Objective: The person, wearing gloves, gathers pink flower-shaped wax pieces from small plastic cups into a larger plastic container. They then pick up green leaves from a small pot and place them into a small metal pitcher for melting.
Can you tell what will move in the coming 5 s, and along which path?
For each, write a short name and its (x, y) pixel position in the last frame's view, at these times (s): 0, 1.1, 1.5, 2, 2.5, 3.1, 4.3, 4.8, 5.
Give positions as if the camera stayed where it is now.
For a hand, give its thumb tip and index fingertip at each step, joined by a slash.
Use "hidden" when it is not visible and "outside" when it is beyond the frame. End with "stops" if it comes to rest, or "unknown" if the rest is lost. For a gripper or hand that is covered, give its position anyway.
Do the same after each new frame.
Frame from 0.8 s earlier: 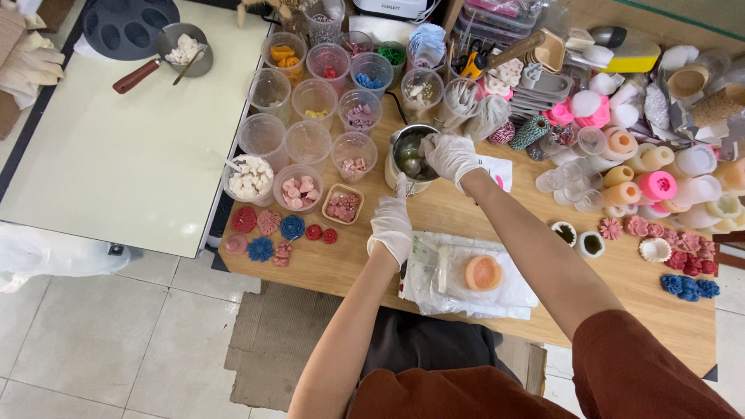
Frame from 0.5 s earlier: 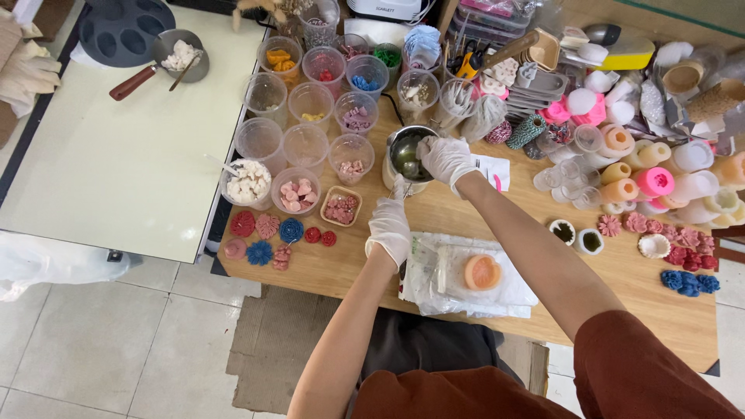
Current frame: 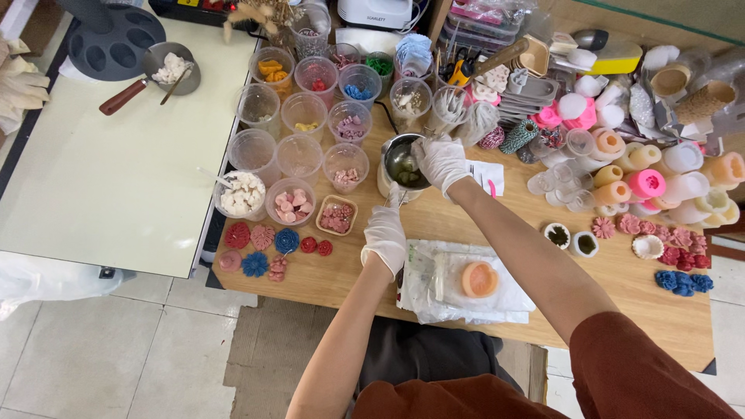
metal stirring spoon: (411, 158) (413, 166) (416, 148) (434, 159) (433, 167) (434, 161) (425, 178) stops
left hand: (388, 229)/(387, 182) (386, 228)/(388, 184) (385, 227)/(387, 183) (393, 224)/(373, 182) (335, 313)/(326, 295) (392, 263)/(386, 240) (381, 288)/(377, 267) (382, 294)/(379, 274) (376, 294)/(373, 275)
right hand: (416, 145)/(426, 149) (421, 154)/(427, 160) (419, 147)/(420, 143) (446, 148)/(448, 144) (439, 159)/(435, 149) (436, 162)/(432, 156) (493, 195)/(494, 178) (525, 204)/(530, 184) (537, 202)/(538, 181)

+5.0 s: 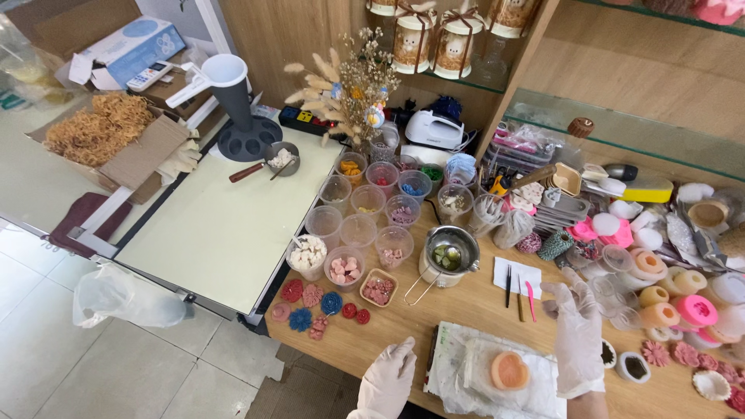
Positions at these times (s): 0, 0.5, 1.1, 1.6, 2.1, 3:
small saucepan with wooden handle and white wax: (279, 159) (279, 159) (279, 159) (279, 159) (256, 145) (219, 177)
left hand: (412, 358)/(411, 340) (415, 353)/(414, 338) (298, 217)/(291, 197) (293, 197)/(280, 181) (240, 197)/(246, 199) (212, 214)/(220, 225)
right hand: (559, 285)/(562, 269) (588, 288)/(588, 274) (640, 284)/(633, 271) (638, 243)/(639, 232) (557, 234)/(564, 224) (418, 155)/(419, 149)

